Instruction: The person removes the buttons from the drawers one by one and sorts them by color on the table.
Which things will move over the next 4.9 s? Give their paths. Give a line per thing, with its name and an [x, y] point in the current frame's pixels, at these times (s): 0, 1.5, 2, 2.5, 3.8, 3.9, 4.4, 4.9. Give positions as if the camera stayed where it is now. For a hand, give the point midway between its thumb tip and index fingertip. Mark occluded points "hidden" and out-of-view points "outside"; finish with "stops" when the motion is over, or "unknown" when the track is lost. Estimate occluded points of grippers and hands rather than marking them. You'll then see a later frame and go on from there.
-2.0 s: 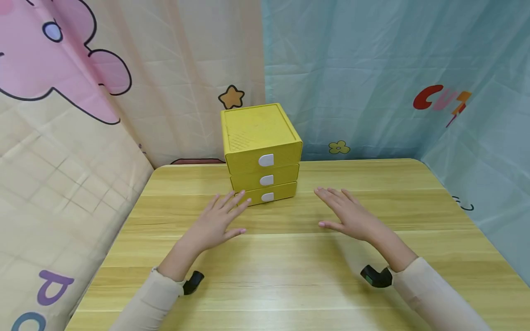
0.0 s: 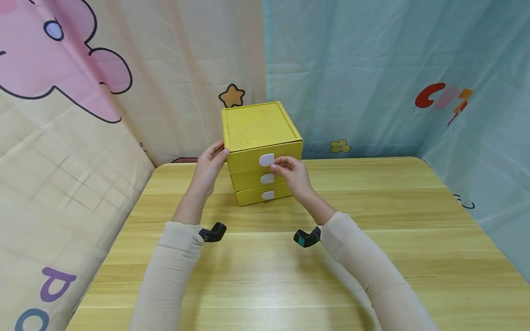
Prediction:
yellow drawer with white handle: [265, 160] [275, 187] [277, 191] stops
right hand: [270, 165] [287, 209] [291, 225] [291, 230] [301, 184] [297, 188] [290, 201] [289, 199]

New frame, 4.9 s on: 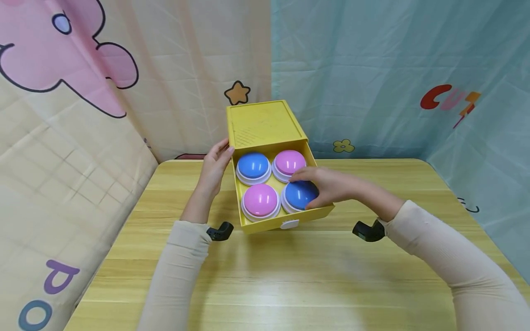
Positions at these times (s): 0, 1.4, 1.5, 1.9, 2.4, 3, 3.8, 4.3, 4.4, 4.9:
blue button with white base: [301, 196] [362, 188] [362, 192] [363, 207] stops
right hand: [294, 198] [362, 184] [362, 188] [362, 202] [361, 205] [364, 198] [339, 165] [290, 173] [282, 179] [258, 196]

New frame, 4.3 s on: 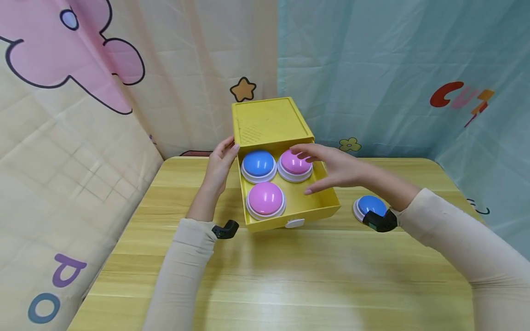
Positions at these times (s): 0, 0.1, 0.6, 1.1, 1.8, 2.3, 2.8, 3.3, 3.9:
pink button with white base: [266, 200] [266, 200] [266, 200] [265, 200] [277, 184] [324, 177] [373, 200] [382, 229] [382, 254]
right hand: [297, 172] [288, 178] [263, 195] [261, 200] [274, 184] [323, 176] [373, 197] [384, 228] [382, 252]

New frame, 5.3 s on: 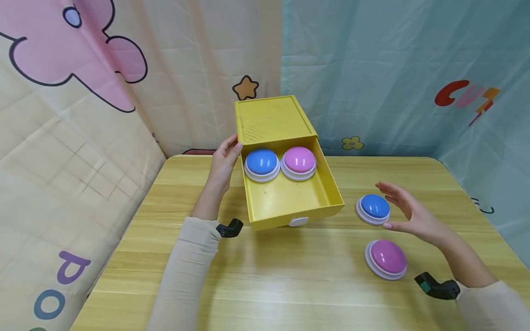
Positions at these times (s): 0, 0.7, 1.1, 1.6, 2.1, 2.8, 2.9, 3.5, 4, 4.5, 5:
pink button with white base: [298, 163] [298, 163] [298, 163] [298, 163] [298, 164] [306, 162] [308, 160] [351, 164] [399, 197] [431, 238] [449, 258]
right hand: [382, 205] [326, 162] [303, 158] [294, 162] [293, 164] [301, 161] [306, 158] [349, 161] [396, 196] [430, 233] [447, 253]

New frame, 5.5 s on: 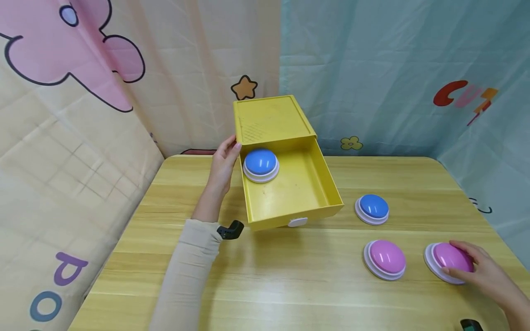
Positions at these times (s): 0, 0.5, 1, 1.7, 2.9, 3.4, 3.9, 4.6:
right hand: [449, 255] [443, 231] [399, 198] [325, 163] [260, 161] [259, 164] [258, 166] [263, 160]

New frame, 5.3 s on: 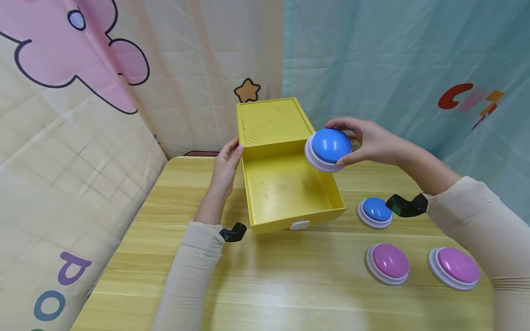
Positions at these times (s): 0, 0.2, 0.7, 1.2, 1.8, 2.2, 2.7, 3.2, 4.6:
yellow drawer with white handle: [291, 190] [291, 190] [291, 190] [291, 190] [291, 190] [291, 190] [291, 190] [291, 190] [289, 177]
blue button with white base: [329, 149] [353, 152] [411, 176] [430, 205] [423, 215] stops
right hand: [330, 145] [355, 149] [415, 172] [433, 199] [428, 210] [430, 200] [389, 205] [353, 234] [300, 202]

